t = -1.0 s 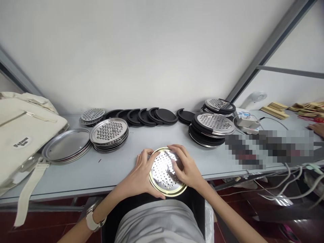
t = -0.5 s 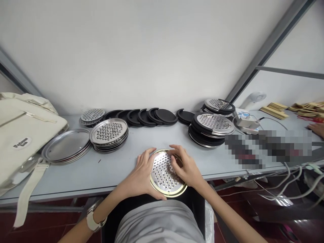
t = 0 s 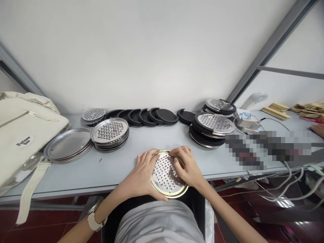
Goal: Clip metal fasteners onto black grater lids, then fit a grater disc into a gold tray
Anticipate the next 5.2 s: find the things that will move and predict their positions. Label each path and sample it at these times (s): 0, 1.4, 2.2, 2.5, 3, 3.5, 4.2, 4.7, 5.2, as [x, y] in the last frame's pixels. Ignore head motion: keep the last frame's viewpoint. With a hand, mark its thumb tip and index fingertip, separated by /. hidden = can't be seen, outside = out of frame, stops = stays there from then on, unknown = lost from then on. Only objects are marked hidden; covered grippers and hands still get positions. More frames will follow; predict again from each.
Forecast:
right hand: [176, 159]/[171, 156] [173, 157]/[171, 156] [172, 158]/[167, 155] [172, 160]/[167, 156] [174, 161]/[168, 155] [174, 158]/[169, 153] [170, 159]/[169, 159] stops

